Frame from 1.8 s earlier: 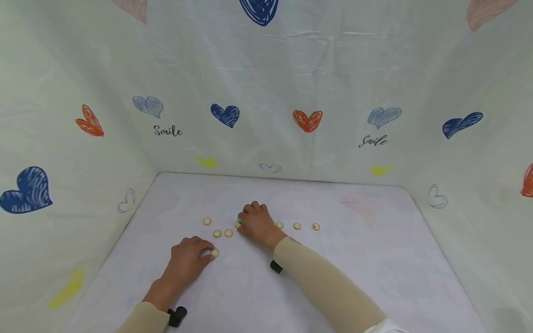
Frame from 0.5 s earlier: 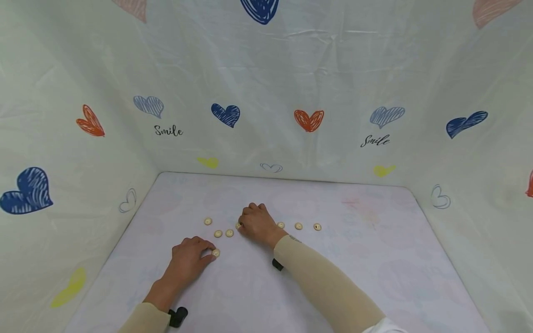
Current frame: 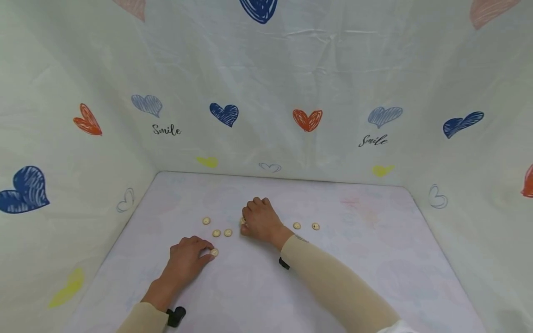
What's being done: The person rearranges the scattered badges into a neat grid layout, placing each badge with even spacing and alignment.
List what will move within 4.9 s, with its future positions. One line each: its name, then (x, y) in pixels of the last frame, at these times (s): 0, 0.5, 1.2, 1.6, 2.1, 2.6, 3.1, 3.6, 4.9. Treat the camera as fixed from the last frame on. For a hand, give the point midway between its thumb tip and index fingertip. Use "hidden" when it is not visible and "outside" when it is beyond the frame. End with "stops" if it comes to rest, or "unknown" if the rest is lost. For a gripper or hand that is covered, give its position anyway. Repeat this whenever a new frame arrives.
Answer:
round wooden badge: (242, 222) (265, 222) (298, 235) (301, 240) stops
right hand: (243, 223) (265, 225) (297, 238) (300, 242) (299, 243) (298, 243) (298, 244) (297, 243) (230, 229)

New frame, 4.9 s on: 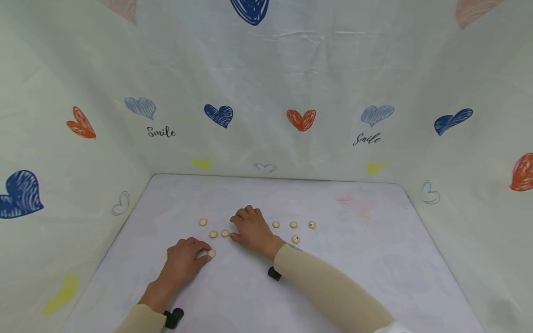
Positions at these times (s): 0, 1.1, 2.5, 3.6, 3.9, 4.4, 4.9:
round wooden badge: (225, 233) (225, 233) (242, 229) (304, 234) (316, 237) stops
right hand: (227, 229) (221, 236) (240, 231) (303, 238) (315, 240) (316, 243) (315, 244)

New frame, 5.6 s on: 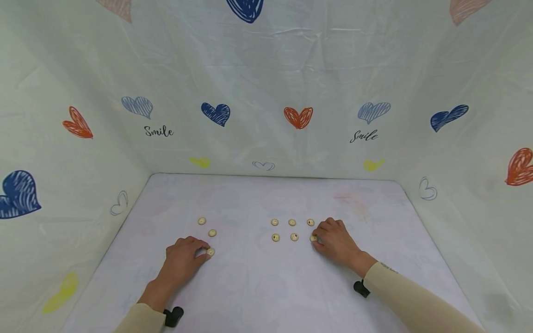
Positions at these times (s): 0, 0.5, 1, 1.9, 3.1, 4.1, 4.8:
right hand: (312, 242) (312, 241) (312, 241) (312, 240) (286, 227) (208, 231) (208, 234)

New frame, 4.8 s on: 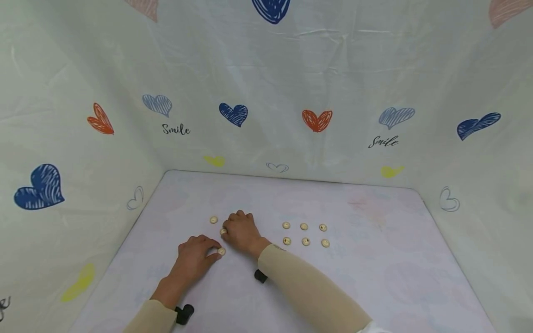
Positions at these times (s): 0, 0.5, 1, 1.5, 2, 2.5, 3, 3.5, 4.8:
round wooden badge: (223, 231) (223, 232) (225, 233) (254, 240) (292, 242) (311, 247) (326, 255) (331, 261) hidden
right hand: (220, 233) (221, 234) (223, 236) (251, 243) (291, 246) (309, 252) (325, 259) (331, 266) (327, 258)

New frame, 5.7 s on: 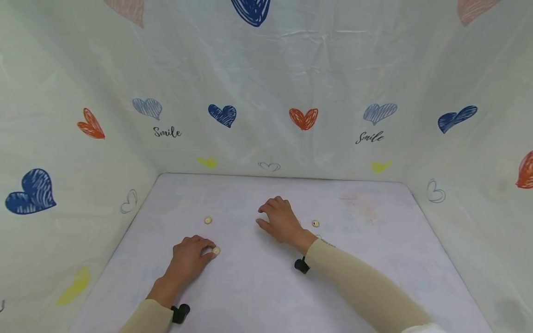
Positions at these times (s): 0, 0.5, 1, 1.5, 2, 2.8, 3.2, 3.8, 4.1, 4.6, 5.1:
round wooden badge: (208, 220) (208, 220) (208, 220) (205, 218) (206, 220) (207, 222) (206, 224) (214, 224) (233, 228) (294, 233) (303, 254)
right hand: (256, 218) (223, 215) (209, 216) (202, 219) (204, 224) (207, 226) (206, 225) (215, 225) (231, 230) (293, 238) (302, 257)

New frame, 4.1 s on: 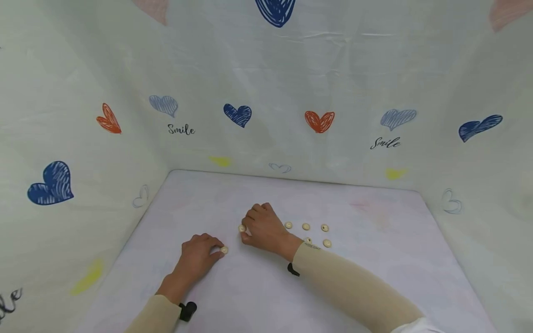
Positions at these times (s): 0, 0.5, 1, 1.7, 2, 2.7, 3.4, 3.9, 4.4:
round wooden badge: (242, 228) (305, 237) (312, 258) stops
round wooden badge: (224, 249) (225, 250) (225, 250) (225, 250) (225, 250) (229, 253) (279, 257) (288, 258) (289, 257)
left hand: (218, 255) (218, 254) (218, 254) (218, 254) (219, 254) (223, 258) (274, 261) (284, 261) (285, 262)
right hand: (241, 230) (303, 242) (312, 261) stops

